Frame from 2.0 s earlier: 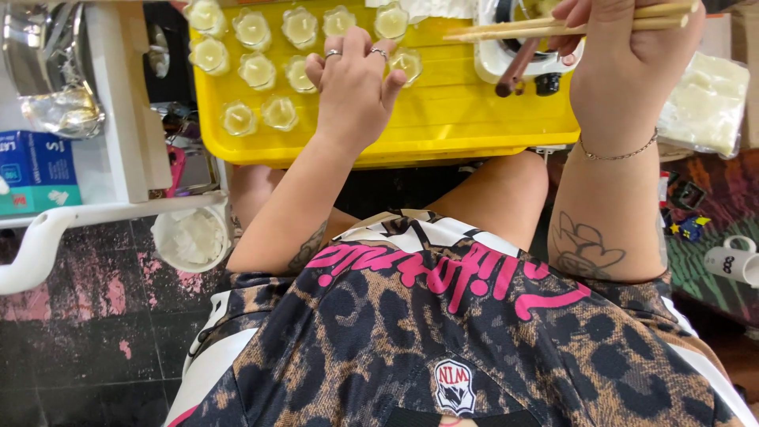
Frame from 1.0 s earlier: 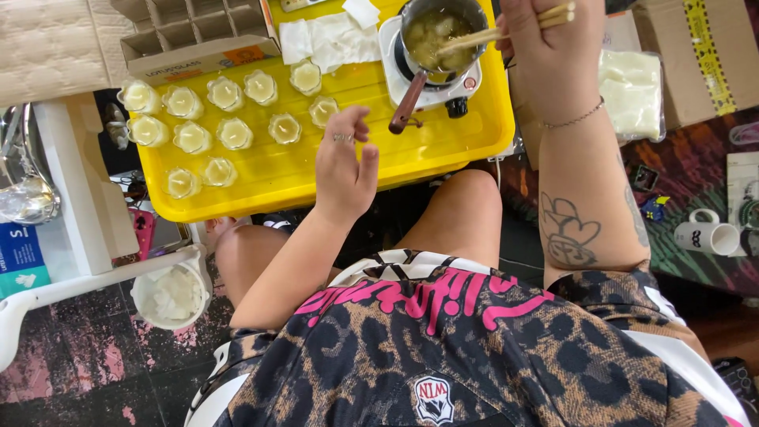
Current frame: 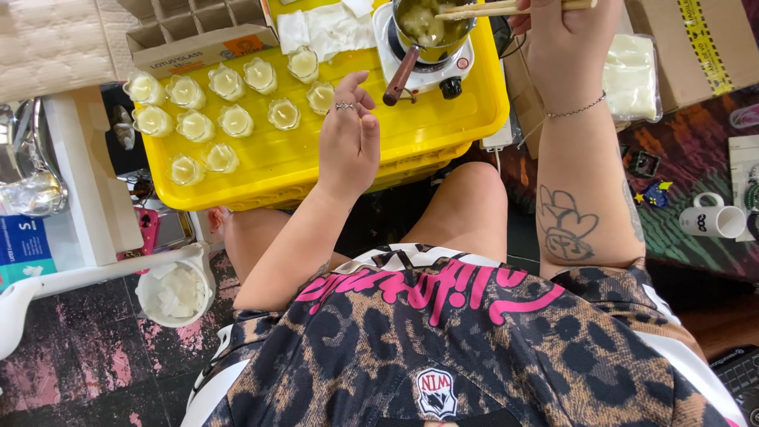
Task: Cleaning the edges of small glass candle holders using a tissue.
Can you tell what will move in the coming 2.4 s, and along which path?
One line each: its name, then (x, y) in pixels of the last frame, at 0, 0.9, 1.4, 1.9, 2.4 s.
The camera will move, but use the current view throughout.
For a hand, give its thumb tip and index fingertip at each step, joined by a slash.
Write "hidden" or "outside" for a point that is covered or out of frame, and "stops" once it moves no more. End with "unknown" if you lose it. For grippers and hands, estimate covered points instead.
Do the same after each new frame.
pair of wooden chopsticks: (516, 8) (484, 23) (480, 30) (481, 27) outside
left hand: (373, 113)/(360, 72) (411, 95)/(409, 69) (422, 109)/(425, 99) (431, 112)/(432, 108) (435, 114)/(435, 108)
right hand: outside outside/(484, 27) outside/(485, 24) outside/(482, 24) outside

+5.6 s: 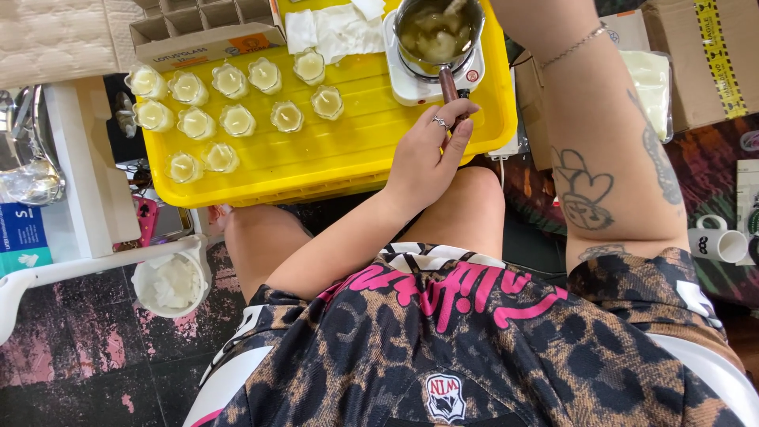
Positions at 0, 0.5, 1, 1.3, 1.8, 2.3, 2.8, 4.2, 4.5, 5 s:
pair of wooden chopsticks: hidden hidden (486, 19) (488, 10) (512, 17) (507, 15) (496, 18) (500, 23) (502, 25) (520, 11)
left hand: (468, 123)/(473, 106) (467, 124)/(474, 107) (464, 122)/(472, 108) (463, 119)/(473, 104) (460, 119)/(469, 103) (457, 112)/(465, 98) (463, 111)/(469, 100) (460, 122)/(425, 65) (437, 135)/(405, 83) (430, 146)/(407, 104)

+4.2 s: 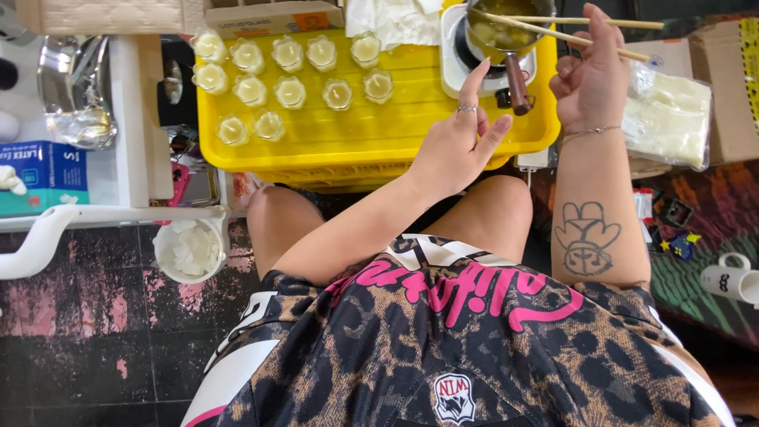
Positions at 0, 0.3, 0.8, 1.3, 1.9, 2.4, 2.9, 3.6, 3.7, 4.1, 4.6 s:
pair of wooden chopsticks: (567, 28) (568, 31) (585, 20) (575, 19) (556, 38) stops
small flower-shaped glass candle holder: (210, 45) (210, 45) (210, 45) (210, 45) (210, 45) (210, 45) (210, 45) (199, 54) (199, 54) (197, 53) (163, 38)
left hand: (508, 123)/(480, 62) (482, 133)/(457, 77) (473, 143)/(455, 99) (466, 138)/(454, 99) (448, 135)/(435, 100) (345, 138)/(341, 121) (194, 68)/(172, 49) (221, 74)/(187, 47) (220, 74)/(187, 45) (214, 73)/(187, 43) (185, 58)/(151, 16)
right hand: (601, 20)/(593, 17) (610, 16)/(601, 17) outside/(613, 6) (633, 1)/outside (642, 27)/(628, 28) (458, 179)/(466, 173) (367, 102)/(363, 88) (382, 104)/(377, 92) (386, 104)/(382, 92) (392, 108)/(387, 98) (398, 98)/(395, 99)

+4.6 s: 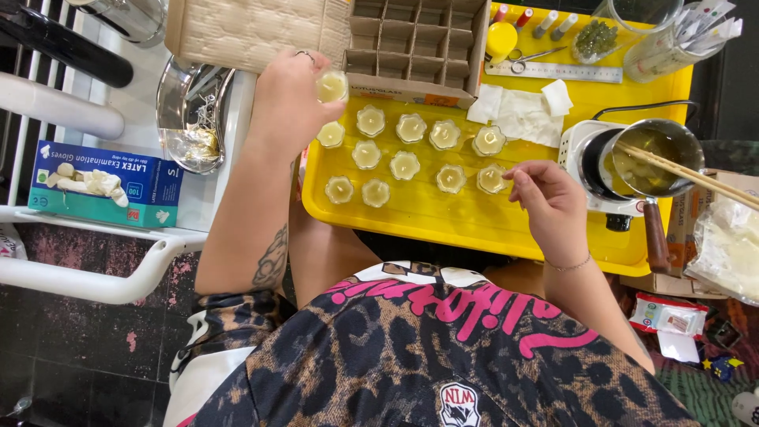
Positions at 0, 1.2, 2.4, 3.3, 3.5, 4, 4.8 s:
small flower-shaped glass candle holder: (331, 87) (496, 204) (514, 148) (483, 130) (487, 142) (496, 145) (494, 170)
left hand: (337, 104)/(324, 66) (491, 224)/(513, 183) (510, 171)/(501, 105) (482, 153)/(464, 106) (487, 161)/(465, 116) (494, 163)/(468, 125) (492, 186)/(474, 150)
right hand: (518, 177)/(513, 176) (503, 202)/(483, 172) (543, 174)/(522, 144) (517, 224)/(502, 215) (549, 227)/(535, 218) (544, 183)/(537, 172) (579, 97)/(573, 97)

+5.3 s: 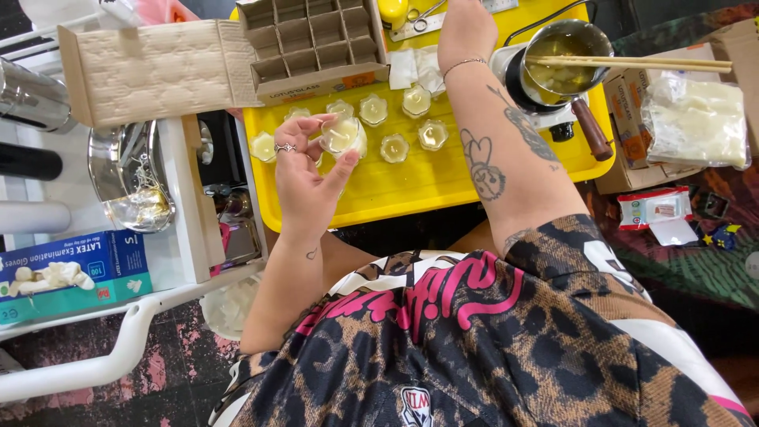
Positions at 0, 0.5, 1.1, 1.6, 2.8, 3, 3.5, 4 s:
small flower-shaped glass candle holder: (343, 135) (327, 126) (341, 146) (340, 151) (332, 136) (336, 123) (332, 127) (330, 146)
small folded white tissue: hidden (401, 102) (371, 146) (370, 159) (385, 128) (374, 128) (397, 134) (390, 136)
left hand: (355, 152)/(317, 125) (340, 144)/(299, 123) (359, 161)/(311, 152) (356, 167)/(304, 155) (333, 159)/(281, 134) (348, 147)/(288, 129) (349, 150)/(285, 143) (300, 165)/(279, 93)
right hand: (461, 15)/(458, 17) (417, 102)/(418, 62) (379, 150)/(386, 99) (383, 155)/(393, 98) (392, 138)/(406, 123) (381, 139)/(407, 121) (404, 144)/(439, 118) (404, 135)/(420, 109)

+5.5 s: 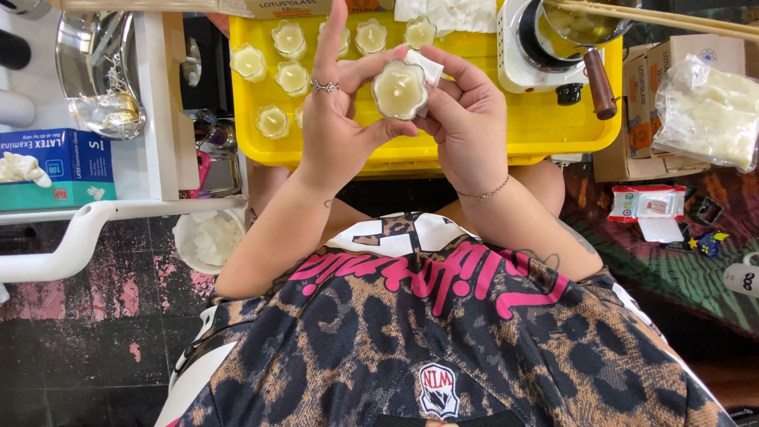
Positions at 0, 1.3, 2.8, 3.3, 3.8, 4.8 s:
small flower-shaped glass candle holder: (400, 90) (350, 31) (383, 70) (391, 95) (369, 81) outside
small folded white tissue: (423, 68) (417, 83) (447, 74) (432, 69) (447, 63) (435, 95)
left hand: (421, 132)/(364, 28) (308, 38)/outside (408, 99)/(332, 28) (406, 113)/(354, 50) (394, 103)/(329, 28) outside
right hand: (430, 85)/(426, 49) (434, 82)/(437, 56) (461, 72)/(477, 48) (448, 69)/(463, 41) (462, 67)/(482, 43) (448, 93)/(464, 74)

